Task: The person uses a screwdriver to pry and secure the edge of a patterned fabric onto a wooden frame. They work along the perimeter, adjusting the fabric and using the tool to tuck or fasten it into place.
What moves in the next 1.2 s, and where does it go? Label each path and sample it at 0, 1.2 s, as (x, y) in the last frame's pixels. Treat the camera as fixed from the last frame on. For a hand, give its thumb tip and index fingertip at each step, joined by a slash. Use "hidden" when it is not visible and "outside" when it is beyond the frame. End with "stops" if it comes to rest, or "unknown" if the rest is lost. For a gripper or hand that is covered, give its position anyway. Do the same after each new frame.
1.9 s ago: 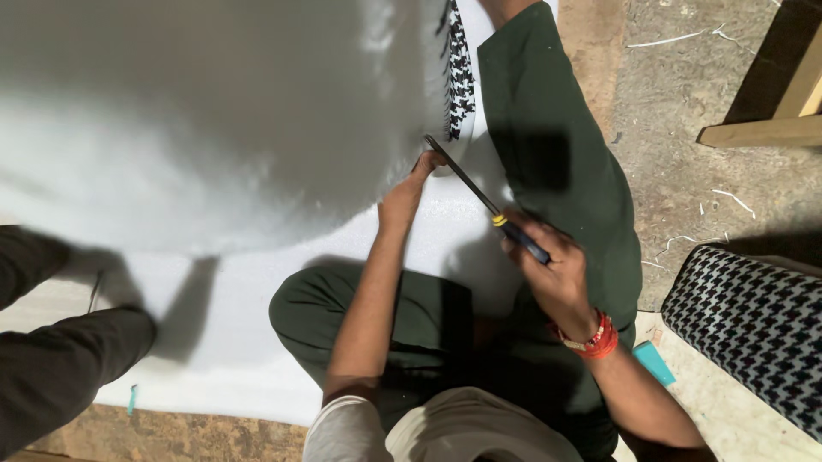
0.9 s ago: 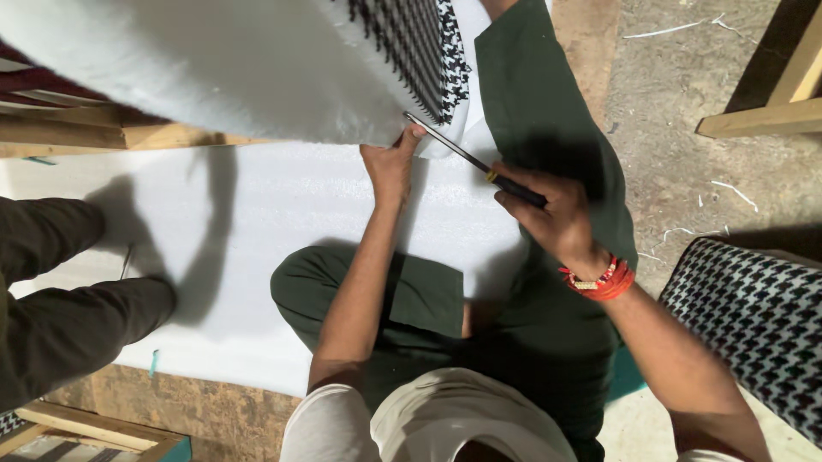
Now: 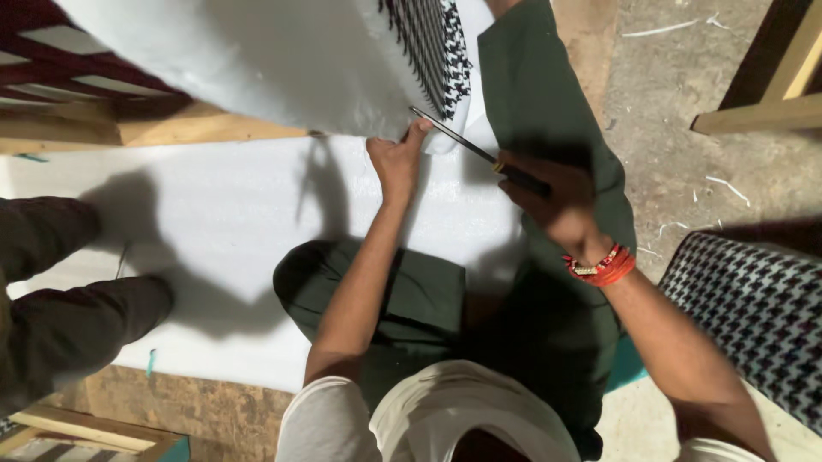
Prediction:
left hand: (428, 120)/(418, 126) (410, 111)/(403, 128)

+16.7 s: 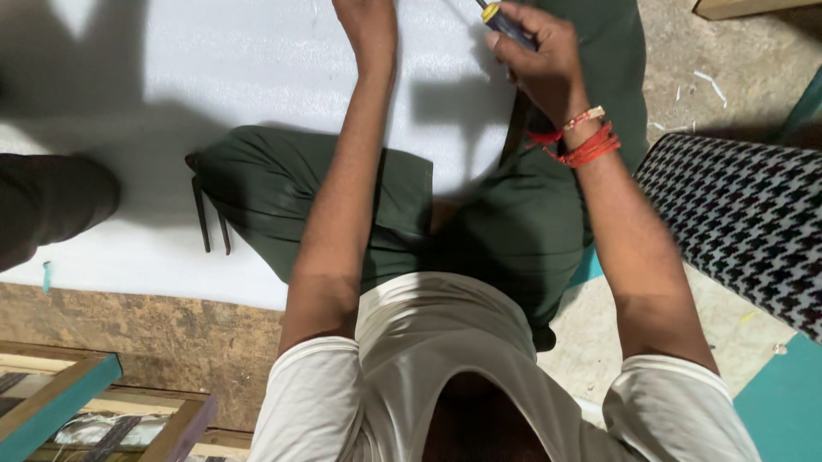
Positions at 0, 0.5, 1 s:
screwdriver with black and yellow handle: (489, 12) (372, 114) (444, 182)
right hand: (497, 44)/(494, 20) (389, 145)/(374, 127) (450, 219)/(443, 193)

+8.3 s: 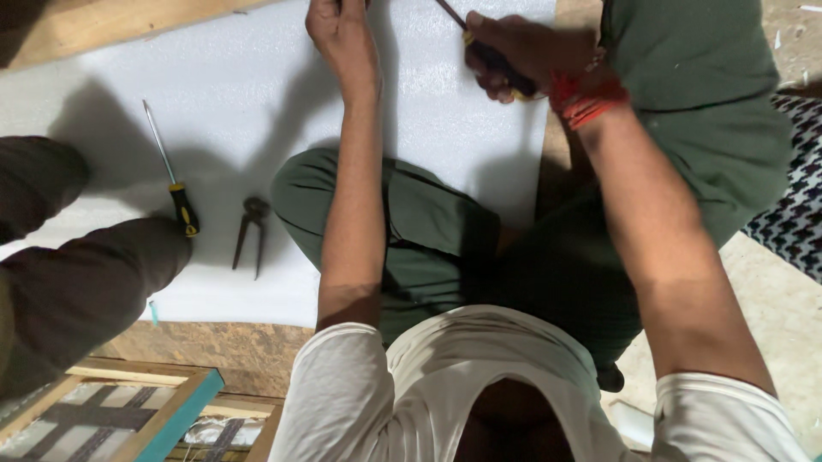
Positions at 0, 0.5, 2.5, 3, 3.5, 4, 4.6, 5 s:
screwdriver with black and yellow handle: (466, 32) (457, 38) (461, 31) (462, 46) (444, 55) (434, 59) (470, 19) outside
left hand: outside/(356, 11) (351, 23)/(381, 7) unknown
right hand: (472, 19)/(488, 70) (458, 24)/(476, 85) (476, 63)/(471, 18) (480, 79)/(472, 32) (454, 71)/(438, 55) (441, 66)/(419, 80) (473, 33)/(462, 33) (483, 17)/(487, 15)

